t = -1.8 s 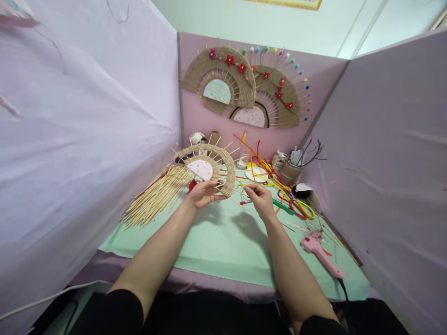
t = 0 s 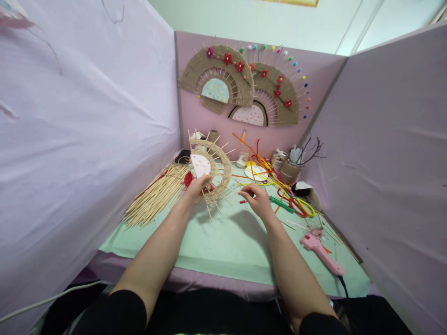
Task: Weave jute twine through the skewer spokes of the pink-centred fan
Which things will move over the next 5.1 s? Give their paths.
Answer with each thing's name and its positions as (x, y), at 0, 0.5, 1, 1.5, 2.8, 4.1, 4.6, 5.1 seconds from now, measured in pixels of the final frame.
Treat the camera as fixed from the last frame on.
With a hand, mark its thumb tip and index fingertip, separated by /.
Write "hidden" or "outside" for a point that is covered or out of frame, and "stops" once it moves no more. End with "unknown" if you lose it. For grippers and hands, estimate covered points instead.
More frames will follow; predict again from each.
pink-centred woven skewer fan: (208, 166) (211, 168) (219, 171) (214, 171) (211, 179) hidden (224, 190) (225, 194)
jute twine strand: (237, 193) (238, 191) (240, 190) (245, 188) (247, 186) (258, 184) (259, 183) (266, 182)
left hand: (211, 176)/(209, 182) (207, 169)/(211, 181) (211, 173)/(213, 185) (208, 172)/(206, 184) (203, 180)/(205, 186) unknown
right hand: (240, 191)/(242, 195) (240, 190)/(242, 195) (241, 189)/(243, 196) (248, 186)/(250, 189) (250, 185)/(249, 186) (258, 181)/(258, 184) (261, 182)/(262, 185) (268, 182)/(270, 181)

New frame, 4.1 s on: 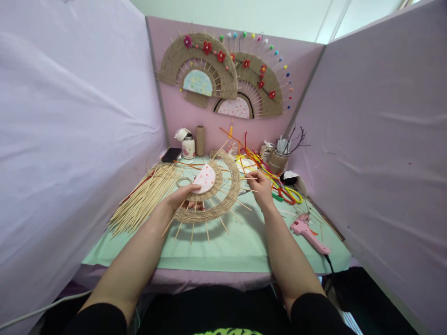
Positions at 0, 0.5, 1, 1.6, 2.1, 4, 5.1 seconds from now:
pink-centred woven skewer fan: hidden (213, 187) (214, 191) (222, 199) (225, 205) (230, 214) (217, 241)
jute twine strand: (247, 178) (247, 176) (254, 175) (265, 173) (255, 173) hidden (251, 186)
right hand: (246, 175)/(247, 177) (249, 175)/(251, 178) (256, 175)/(258, 173) (269, 170)/(270, 170) (254, 174)/(256, 173) unknown

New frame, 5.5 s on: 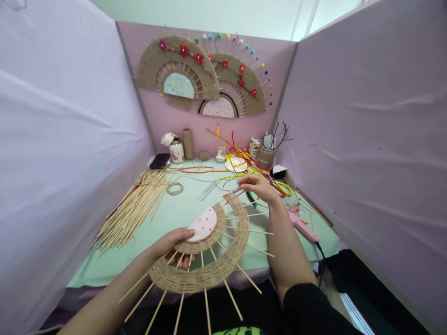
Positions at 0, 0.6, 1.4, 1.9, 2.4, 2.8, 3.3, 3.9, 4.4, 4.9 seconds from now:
pink-centred woven skewer fan: (208, 238) (222, 223) (211, 221) (210, 219) (209, 205) (204, 184) (205, 184) (202, 181) (196, 178) (193, 175)
jute twine strand: (238, 186) (241, 172) (245, 174) (242, 177) (240, 178) (245, 172) (247, 171) (233, 175) stops
left hand: (197, 232)/(200, 243) (210, 221)/(214, 226) (202, 221)/(203, 224) (201, 220)/(203, 223) (200, 208)/(203, 210) (196, 186)/(199, 189) (196, 189)/(199, 190) (192, 185)/(197, 190) (188, 183)/(193, 184) (187, 182)/(189, 182)
right hand: (240, 187)/(238, 184) (255, 167)/(238, 175) (257, 165)/(248, 174) (255, 167)/(245, 179) (257, 167)/(238, 177) (259, 164)/(247, 172) (258, 165)/(248, 170) (255, 167)/(233, 174) (250, 169)/(231, 175) (246, 170)/(236, 174)

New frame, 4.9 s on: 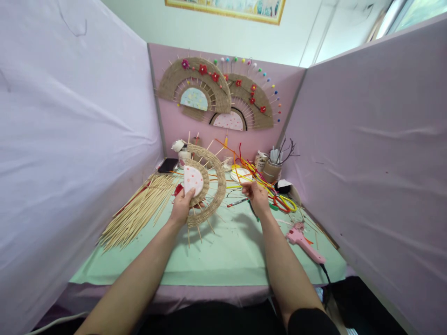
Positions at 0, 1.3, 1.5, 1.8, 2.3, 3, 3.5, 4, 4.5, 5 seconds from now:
pink-centred woven skewer fan: (202, 181) (194, 179) (191, 178) (186, 177) (184, 176) (186, 177) (174, 174) (172, 174) (181, 177) (175, 175)
jute twine strand: (240, 187) (226, 191) (228, 191) (228, 191) (217, 199) (219, 196) (222, 193) (220, 196) (217, 201) (215, 202)
left hand: (195, 188)/(197, 188) (189, 186)/(191, 186) (188, 186)/(189, 185) (183, 186)/(184, 183) (182, 184)/(185, 184) (196, 190)/(196, 184) (190, 187)/(187, 181) (187, 186)/(184, 180) (189, 185)/(190, 179) (187, 186)/(185, 181)
right hand: (253, 181)/(242, 184) (242, 186)/(227, 190) (238, 187)/(229, 189) (238, 187)/(230, 192) (231, 194)/(217, 196) (233, 192)/(219, 192) (227, 195)/(223, 191) (227, 195)/(222, 197) (234, 192)/(215, 203) (230, 196)/(213, 200)

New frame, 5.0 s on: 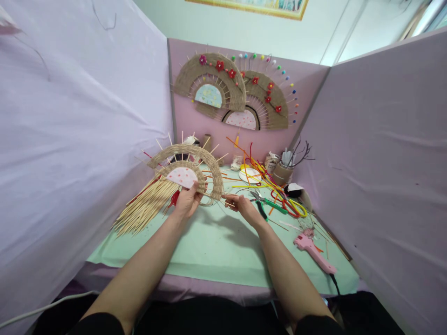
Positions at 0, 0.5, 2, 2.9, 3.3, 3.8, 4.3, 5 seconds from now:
pink-centred woven skewer fan: (187, 169) (178, 168) (183, 171) (195, 175) (196, 177) (201, 180) (192, 180) (194, 179)
left hand: (198, 180)/(196, 176) (197, 180)/(190, 175) (199, 181)/(194, 177) (204, 185)/(203, 182) (204, 186)/(206, 185) (204, 186)/(212, 186) (194, 182)/(201, 180) (195, 182)/(202, 181)
right hand: (240, 194)/(222, 197) (230, 197)/(226, 196) (231, 197)/(235, 203) (231, 197)/(233, 203) (232, 196)/(234, 203) (229, 196)/(230, 205) (227, 203)/(224, 190) (228, 202)/(226, 193)

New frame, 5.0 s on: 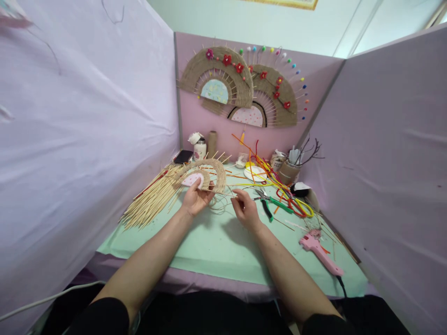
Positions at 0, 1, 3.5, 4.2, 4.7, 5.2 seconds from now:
pink-centred woven skewer fan: (199, 176) (200, 171) (212, 183) stops
jute twine strand: (230, 192) (238, 193) (248, 189) (241, 204) (246, 202) (256, 196)
left hand: (201, 178)/(207, 177) (205, 179)/(205, 178) (202, 179)/(208, 187) (203, 179)/(211, 185) (205, 180)/(210, 189) (205, 179)/(208, 191)
right hand: (234, 200)/(231, 190) (244, 191)/(243, 192) (253, 187)/(250, 186) (239, 214)/(235, 191) (252, 190)/(250, 198) (262, 182)/(260, 187)

